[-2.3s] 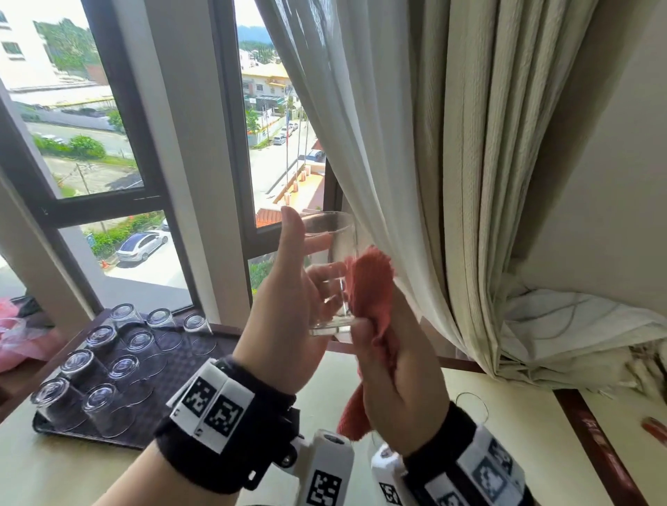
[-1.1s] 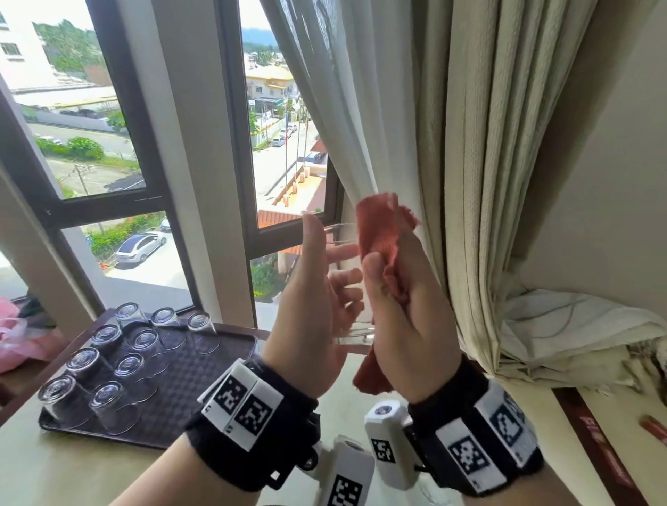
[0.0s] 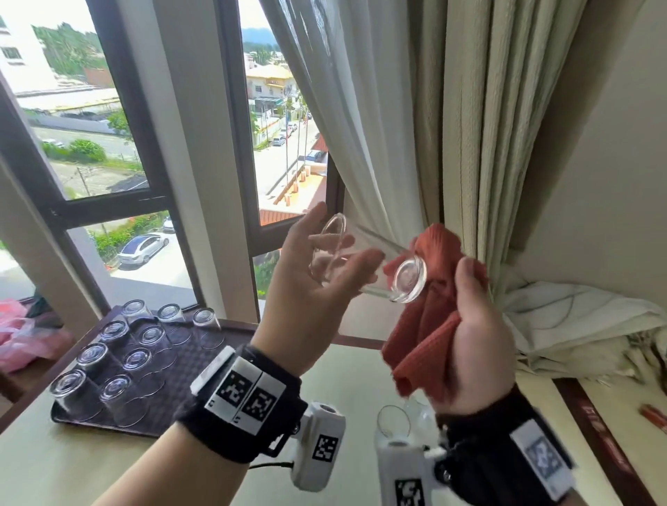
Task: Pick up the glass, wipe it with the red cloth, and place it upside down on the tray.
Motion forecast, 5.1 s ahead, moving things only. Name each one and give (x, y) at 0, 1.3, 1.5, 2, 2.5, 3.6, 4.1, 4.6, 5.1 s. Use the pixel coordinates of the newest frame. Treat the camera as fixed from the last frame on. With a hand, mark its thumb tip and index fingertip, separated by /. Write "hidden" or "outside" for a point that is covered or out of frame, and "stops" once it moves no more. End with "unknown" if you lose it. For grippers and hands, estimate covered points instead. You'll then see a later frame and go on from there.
clear drinking glass: (370, 261) (347, 267) (350, 273) (376, 283) (374, 344) (291, 272) (295, 261) (293, 250) (284, 251)
red cloth: (427, 313) (388, 313) (397, 252) (410, 325) (401, 362) (323, 302) (297, 317) (289, 300) (286, 290)
left hand: (380, 253)/(331, 210) (334, 242)/(332, 248) (334, 253)/(335, 257) (383, 273)/(351, 276) (388, 314)/(396, 367) (285, 268)/(298, 259) (278, 261)/(299, 250) (284, 249)/(294, 246) (270, 251)/(291, 246)
right hand: (469, 261)/(425, 270) (415, 257)/(383, 259) (397, 234)/(375, 232) (437, 260)/(405, 276) (387, 305)/(381, 308) (311, 317)/(311, 292) (287, 326)/(268, 248) (277, 328)/(257, 254) (263, 300)/(255, 234)

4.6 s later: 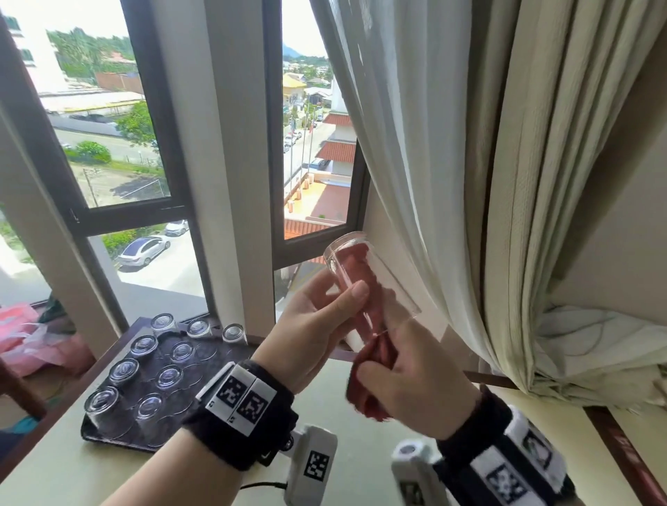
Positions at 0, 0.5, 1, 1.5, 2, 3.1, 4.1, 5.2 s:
clear drinking glass: (370, 287) (356, 285) (347, 281) (340, 275) (339, 280) (342, 299) (356, 292) (224, 390)
red cloth: (370, 339) (373, 330) (341, 331) (340, 307) (345, 308) (337, 325) (365, 319) (297, 416)
left hand: (366, 287)/(367, 281) (348, 287)/(358, 278) (343, 273)/(347, 279) (340, 268)/(343, 272) (329, 270)/(343, 276) (333, 270)/(339, 289) (337, 275)/(347, 269) (222, 398)/(195, 374)
right hand: (356, 367)/(337, 291) (354, 342)/(334, 270) (326, 329)/(322, 270) (326, 334)/(315, 275) (348, 282)/(348, 290) (341, 349)/(317, 285) (361, 341)/(335, 303) (278, 395)/(294, 419)

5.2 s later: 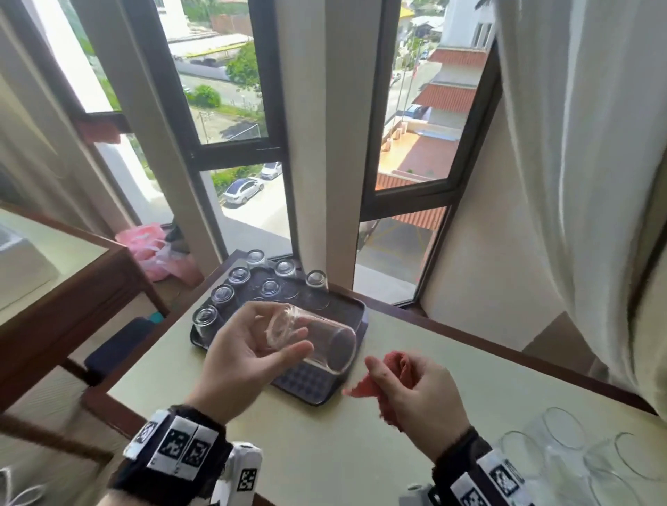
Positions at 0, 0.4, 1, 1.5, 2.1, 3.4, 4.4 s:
clear drinking glass: (312, 339) (230, 320) (300, 297) (308, 305) stops
clear drinking glass: (516, 459) (516, 459) (516, 459) (516, 459) (516, 459) (530, 434) (499, 236)
red cloth: (384, 384) (377, 368) (343, 378) (369, 394) (393, 404) outside (516, 212)
left hand: (311, 348)/(285, 316) (240, 324)/(216, 303) (312, 300)/(300, 280) (312, 309)/(300, 287) (334, 301)/(311, 272) (547, 450)/(515, 396) (540, 185)/(535, 217)
right hand: (365, 358)/(379, 385) (354, 377)/(352, 356) (340, 371)/(346, 377) (365, 392)/(367, 388) (387, 391)/(392, 393) outside (547, 253)/(537, 196)

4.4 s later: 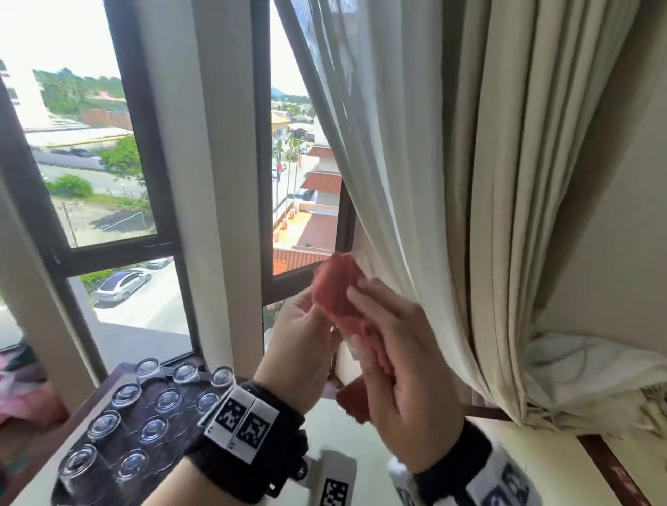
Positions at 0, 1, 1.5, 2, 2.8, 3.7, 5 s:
clear drinking glass: (342, 323) (345, 321) (350, 322) (340, 317) (326, 299) (332, 289) (353, 300)
red cloth: (346, 308) (344, 294) (358, 285) (350, 288) (355, 327) (325, 328) (379, 288)
left hand: (360, 285)/(364, 305) (338, 272)/(361, 293) (334, 258)/(371, 278) (329, 271)/(370, 279) (289, 247)/(344, 278) (321, 282)/(347, 290) (312, 261)/(370, 289)
right hand: (365, 332)/(357, 295) (366, 309)/(356, 275) (377, 295)/(371, 260) (369, 308)/(364, 270) (369, 330)/(360, 300) (344, 349)/(339, 309) (387, 286)/(388, 256)

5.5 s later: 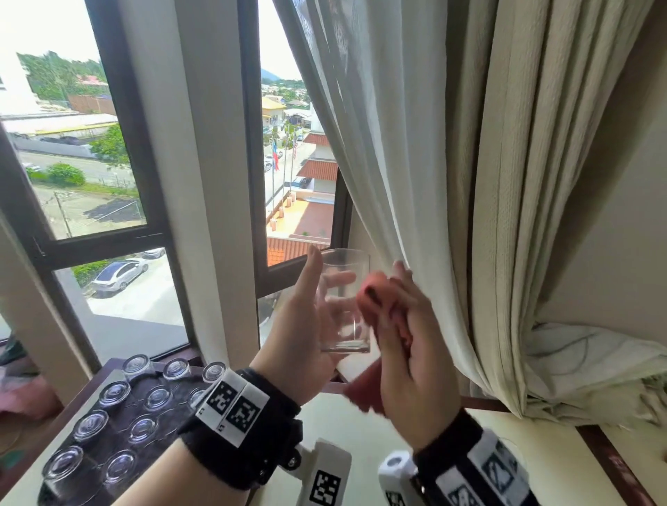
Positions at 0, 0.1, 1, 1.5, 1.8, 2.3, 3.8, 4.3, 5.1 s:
clear drinking glass: (343, 300) (352, 304) (339, 291) (338, 290) (351, 311) (345, 311) (339, 309) (334, 305) (346, 318)
red cloth: (379, 318) (384, 280) (370, 338) (351, 337) (365, 266) (365, 271) (381, 317) (370, 344) (366, 275)
left hand: (319, 247)/(360, 275) (323, 250)/(372, 277) (302, 244)/(353, 271) (315, 241)/(357, 271) (334, 249)/(375, 277) (324, 251)/(371, 285) (307, 248)/(353, 290) (291, 248)/(352, 285) (347, 259)/(376, 283)
right hand: (384, 316)/(377, 281) (391, 277)/(387, 244) (375, 340)/(374, 291) (365, 347)/(357, 305) (376, 277)/(372, 239) (374, 283)/(369, 246) (383, 317)/(381, 278) (376, 343)/(373, 299) (372, 291)/(367, 254)

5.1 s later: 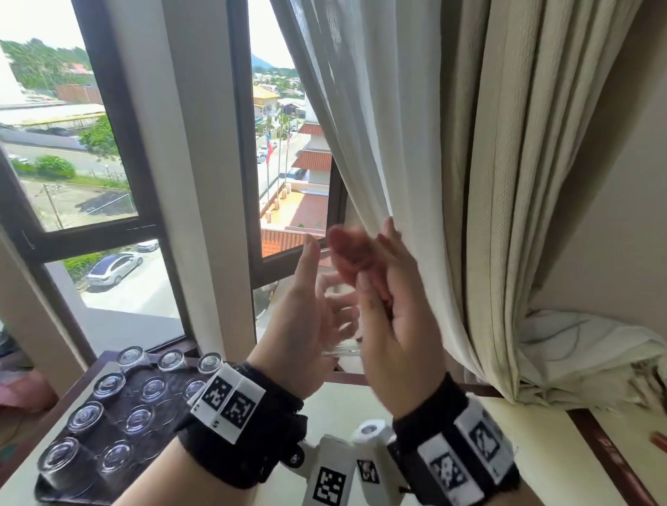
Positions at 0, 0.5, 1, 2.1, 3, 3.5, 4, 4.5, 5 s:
clear drinking glass: (340, 305) (338, 309) (339, 293) (342, 303) (332, 292) (326, 283) (325, 279) (339, 292) (337, 300)
red cloth: (360, 261) (348, 261) (368, 263) (369, 268) (362, 343) (342, 334) (326, 329) (343, 299) (344, 274)
left hand: (341, 245)/(371, 270) (326, 243)/(363, 272) (295, 240)/(368, 261) (316, 235)/(361, 276) (322, 233)/(350, 270) (303, 230)/(349, 261) (306, 227)/(350, 260) (317, 233)/(376, 259) (333, 243)/(374, 258)
right hand: (366, 277)/(360, 240) (363, 279)/(356, 238) (373, 261)/(371, 225) (374, 274)/(375, 230) (369, 353)/(367, 305) (360, 348)/(353, 299) (355, 347)/(347, 296) (368, 316)/(363, 265) (366, 295)/(360, 244)

